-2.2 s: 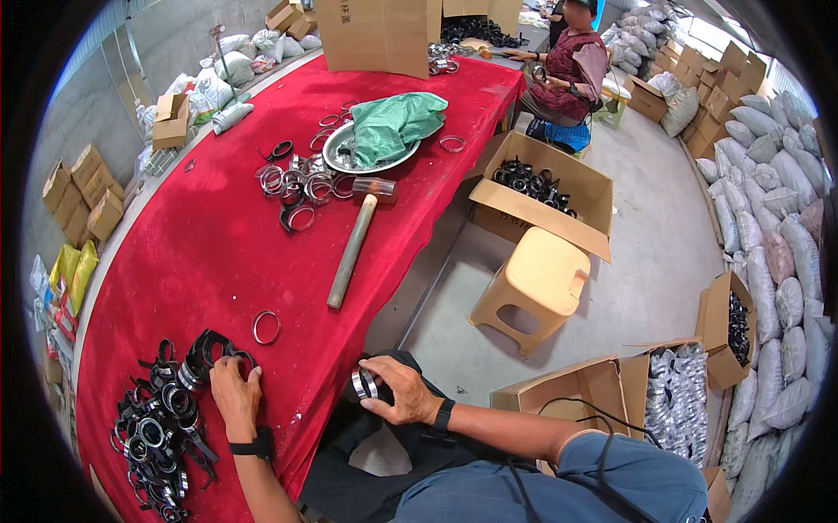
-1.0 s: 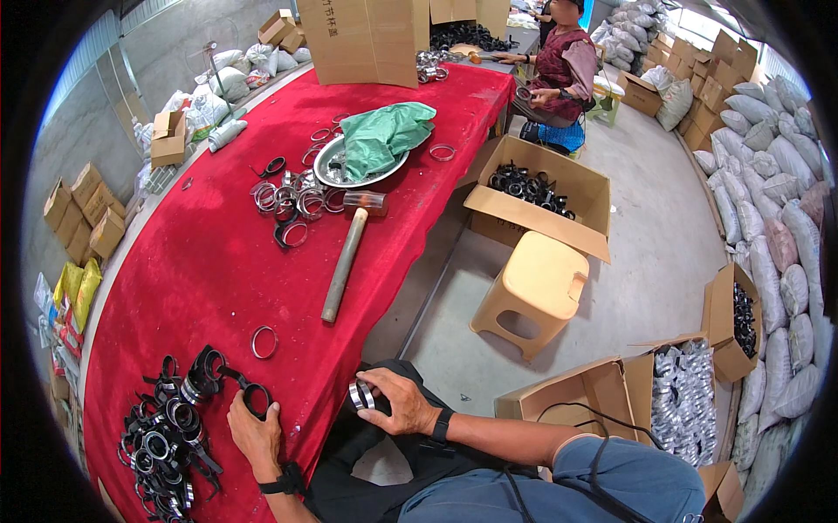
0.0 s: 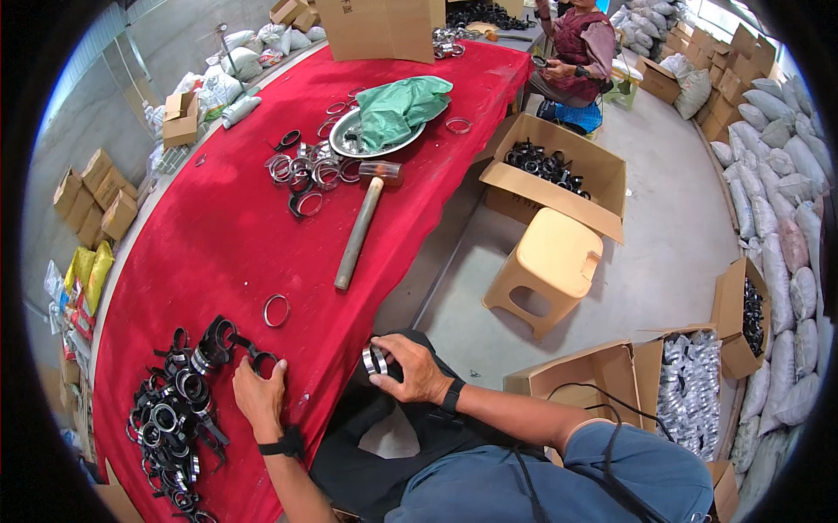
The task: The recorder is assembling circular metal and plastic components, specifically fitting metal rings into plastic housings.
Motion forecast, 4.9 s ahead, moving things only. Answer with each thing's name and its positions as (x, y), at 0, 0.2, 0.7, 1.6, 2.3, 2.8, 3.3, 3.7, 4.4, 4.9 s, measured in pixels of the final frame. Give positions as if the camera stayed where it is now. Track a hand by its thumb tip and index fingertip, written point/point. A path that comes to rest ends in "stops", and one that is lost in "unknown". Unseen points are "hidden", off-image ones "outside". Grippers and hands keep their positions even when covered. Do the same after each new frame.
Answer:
black plastic housing with handle: (264, 363) (259, 358) (240, 374) (271, 450) (322, 446) (323, 449) (322, 444) (331, 426) (346, 424) (351, 424)
silver metal ring: (375, 361) (372, 356) (382, 354) (345, 399) (331, 441) (331, 445) (332, 441) (323, 429) (348, 428) (354, 429)
left hand: (281, 364)/(242, 356) (280, 357)/(245, 356) (243, 380)/(236, 354) (256, 478)/(255, 412) (338, 467)/(290, 413) (342, 473)/(292, 416) (350, 466)/(304, 416) (340, 449)/(303, 405) (319, 419)/(327, 431) (321, 417)/(331, 435)
right hand: (374, 379)/(377, 340) (372, 374)/(374, 338) (378, 368)/(378, 336) (375, 372)/(313, 376) (356, 464)/(310, 420) (354, 466)/(310, 422) (358, 457)/(312, 431) (353, 451)/(316, 419) (329, 389)/(354, 398) (336, 369)/(357, 391)

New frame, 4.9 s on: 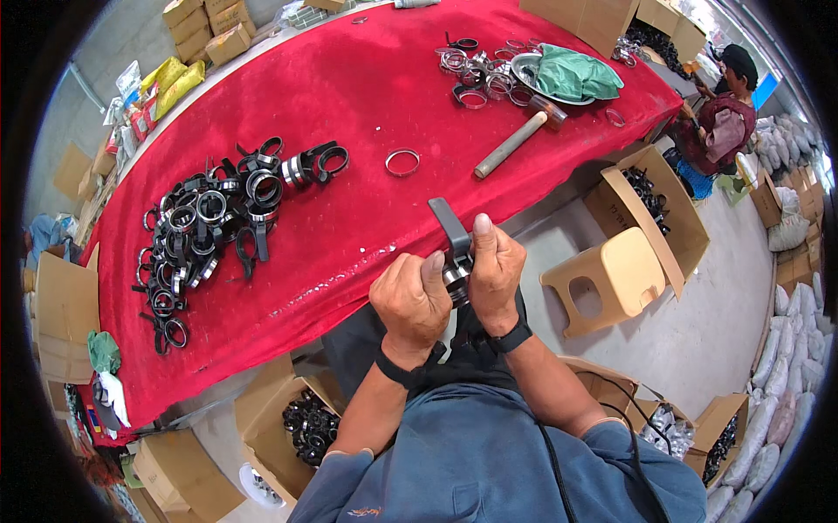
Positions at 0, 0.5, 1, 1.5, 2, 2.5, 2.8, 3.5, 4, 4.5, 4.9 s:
black plastic housing with handle: (457, 275) (456, 263) (468, 260) (276, 196) hidden hidden hidden hidden hidden hidden hidden
silver metal ring: (456, 281) (453, 258) (463, 258) (278, 195) hidden hidden hidden hidden hidden hidden hidden
black plastic housing with handle: (462, 94) (462, 94) (462, 94) (462, 94) (462, 94) (462, 94) (464, 86) (431, 107) (424, 117) (467, 203) (483, 233)
silver metal ring: (473, 98) (473, 98) (473, 98) (473, 98) (473, 98) (473, 98) (472, 98) (431, 118) (424, 136) (476, 227) (504, 234)
left hand: (439, 250)/(428, 277) (426, 230)/(429, 242) (460, 283)/(445, 262) (271, 218)/(264, 197) (351, 112)/(346, 88) (472, 116)/(464, 93) (464, 113)/(453, 108) (430, 123)/(414, 124) (396, 148)/(406, 153) (467, 253)/(458, 244) (462, 273)/(455, 262)
right hand: (482, 215)/(473, 252) (490, 198)/(478, 239) (487, 207)/(477, 238) (517, 227)/(502, 246) (497, 253)/(511, 235) (492, 248)/(509, 234) (499, 246)/(513, 237) (506, 246)/(516, 241) (500, 239)/(512, 224) (477, 232)/(475, 189) (530, 221)/(499, 195)

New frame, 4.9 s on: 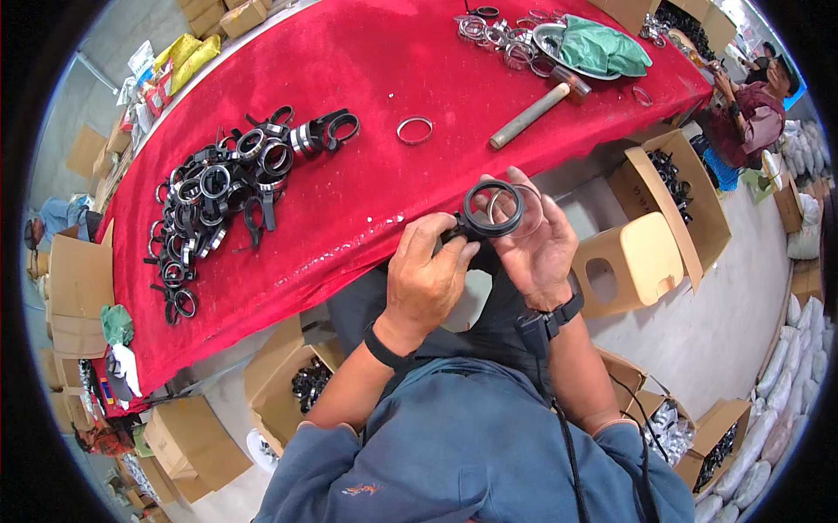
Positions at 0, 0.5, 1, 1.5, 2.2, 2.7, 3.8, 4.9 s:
black plastic housing with handle: (492, 208) (508, 252) (479, 268) (454, 269) (440, 276) (443, 264) (430, 248) (458, 227)
silver metal ring: (515, 211) (524, 237) (507, 245) (491, 240) (536, 224) (544, 221) (562, 225) (580, 208)
left hand: (469, 250)/(462, 238) (468, 261)/(461, 244) (487, 291)/(478, 230) (448, 288)/(446, 236) (429, 294)/(428, 238) (427, 285)/(420, 233) (416, 269)/(406, 217) (431, 233)/(434, 191)
right hand: (545, 198)/(513, 168) (527, 241)/(504, 203) (504, 254)/(497, 215) (491, 238)/(483, 210) (574, 194)/(514, 181) (571, 212)/(520, 188) (584, 221)/(535, 204) (602, 211)/(563, 180)

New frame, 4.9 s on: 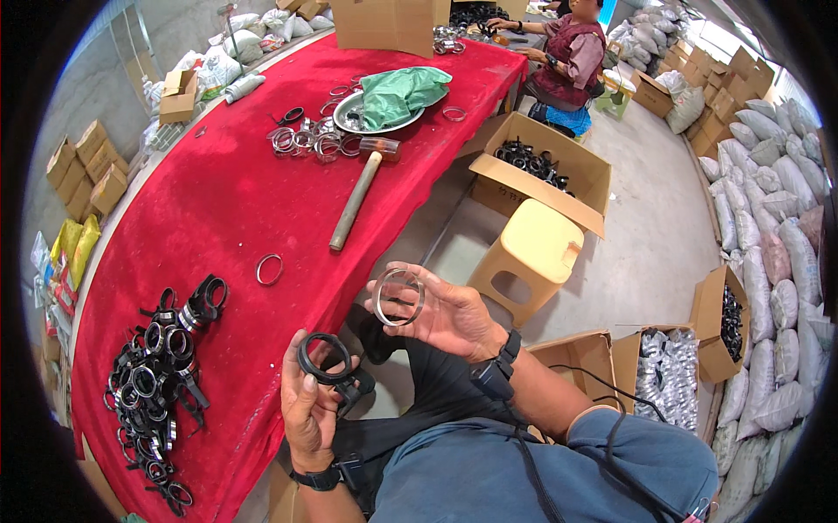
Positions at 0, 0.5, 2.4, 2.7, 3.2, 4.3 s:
black plastic housing with handle: (325, 358) (311, 365) (331, 380) (328, 383) (327, 380) (361, 388)
silver metal ring: (398, 297) (401, 297) (412, 305) (421, 311) (386, 335) (372, 376)
left hand: (309, 374)/(299, 332) (286, 382)/(282, 335) (315, 398)/(312, 348) (312, 399)/(307, 349) (322, 397)/(305, 348) (382, 418)/(333, 363)
right hand: (432, 276)/(390, 268) (445, 272)/(374, 254) (445, 270)/(374, 278) (471, 286)/(390, 266) (413, 351)/(366, 285) (391, 413)/(355, 356)

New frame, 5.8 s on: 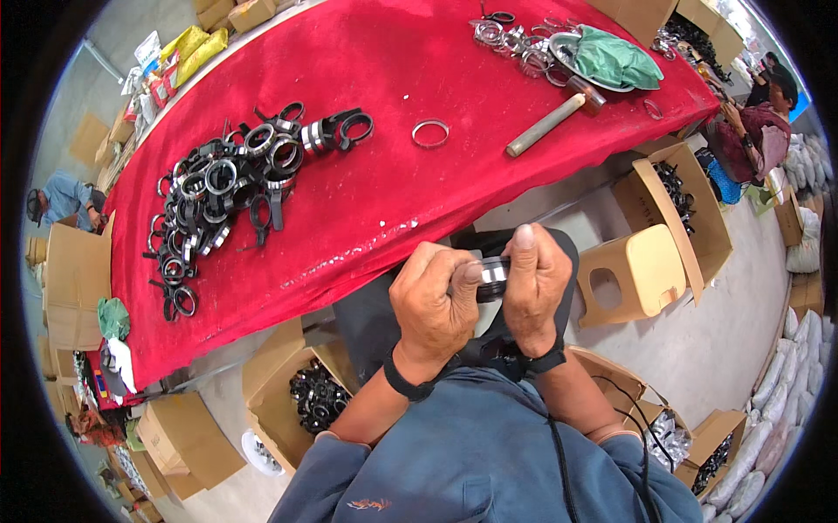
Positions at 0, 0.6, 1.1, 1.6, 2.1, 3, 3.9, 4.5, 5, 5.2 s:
black plastic housing with handle: (490, 280) (478, 262) (441, 207) (405, 221) (408, 240) (493, 250) (489, 252) (474, 265) (256, 131) hidden
silver metal ring: (491, 275) (480, 259) (445, 194) (413, 215) (404, 232) (490, 247) (497, 252) (473, 259) (262, 132) hidden
left hand: (487, 264)/(473, 257) (461, 248)/(461, 253) (411, 211)/(401, 213) (409, 265)/(386, 236) (410, 268)/(401, 259) (493, 270)/(490, 253) (494, 280)/(474, 248) (479, 288)/(460, 260) (269, 139)/(261, 120) (304, 98)/(294, 86)
right hand: (517, 227)/(517, 259) (505, 206)/(501, 235) (460, 138)/(446, 153) (439, 146)/(419, 174) (429, 207)/(401, 203) (501, 217)/(480, 215) (538, 219)/(487, 209) (509, 233)/(464, 229) (536, 250)/(523, 250) (548, 248)/(537, 247)

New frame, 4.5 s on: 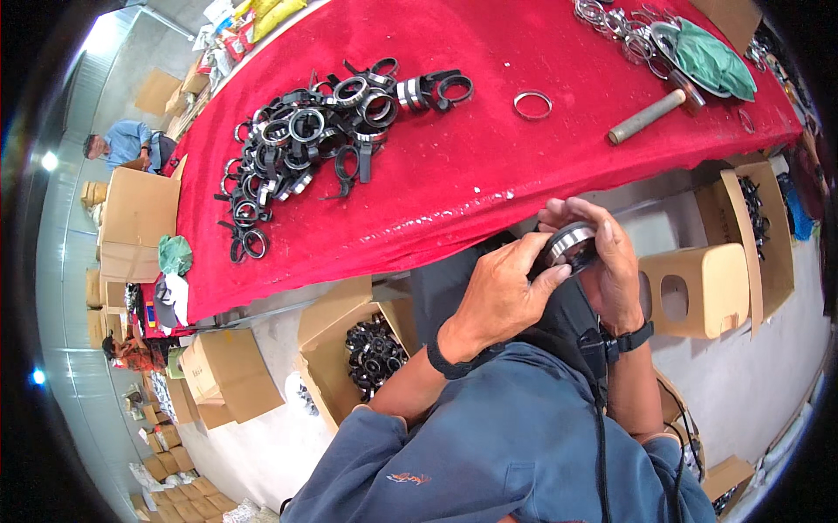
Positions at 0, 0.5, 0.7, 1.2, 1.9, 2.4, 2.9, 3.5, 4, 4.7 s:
black plastic housing with handle: (570, 248) (347, 81) hidden hidden hidden hidden hidden hidden hidden hidden
silver metal ring: (570, 242) (354, 83) hidden hidden hidden hidden hidden hidden hidden hidden
black plastic housing with handle: outside outside outside outside outside outside (507, 179) (471, 274) (448, 264) (429, 245)
silver metal ring: (532, 105) (532, 105) (532, 105) (532, 105) (532, 105) (532, 105) (532, 105) (535, 102) (544, 130) (511, 205)
left hand: (570, 273)/(555, 240) (361, 90)/(352, 70) (400, 52)/(389, 40) outside outside outside (497, 190)/(508, 201) (442, 272)/(471, 259) (413, 267)/(442, 253) (378, 262)/(412, 224)
right hand: (611, 222)/(565, 209) (624, 243)/(611, 240) (635, 243)/(624, 240) (619, 239)/(622, 239) (630, 242)/(633, 244) (605, 229)/(608, 231) (575, 218)/(575, 221) (523, 102)/(529, 82) (543, 115)/(550, 99) (547, 197)/(492, 150)

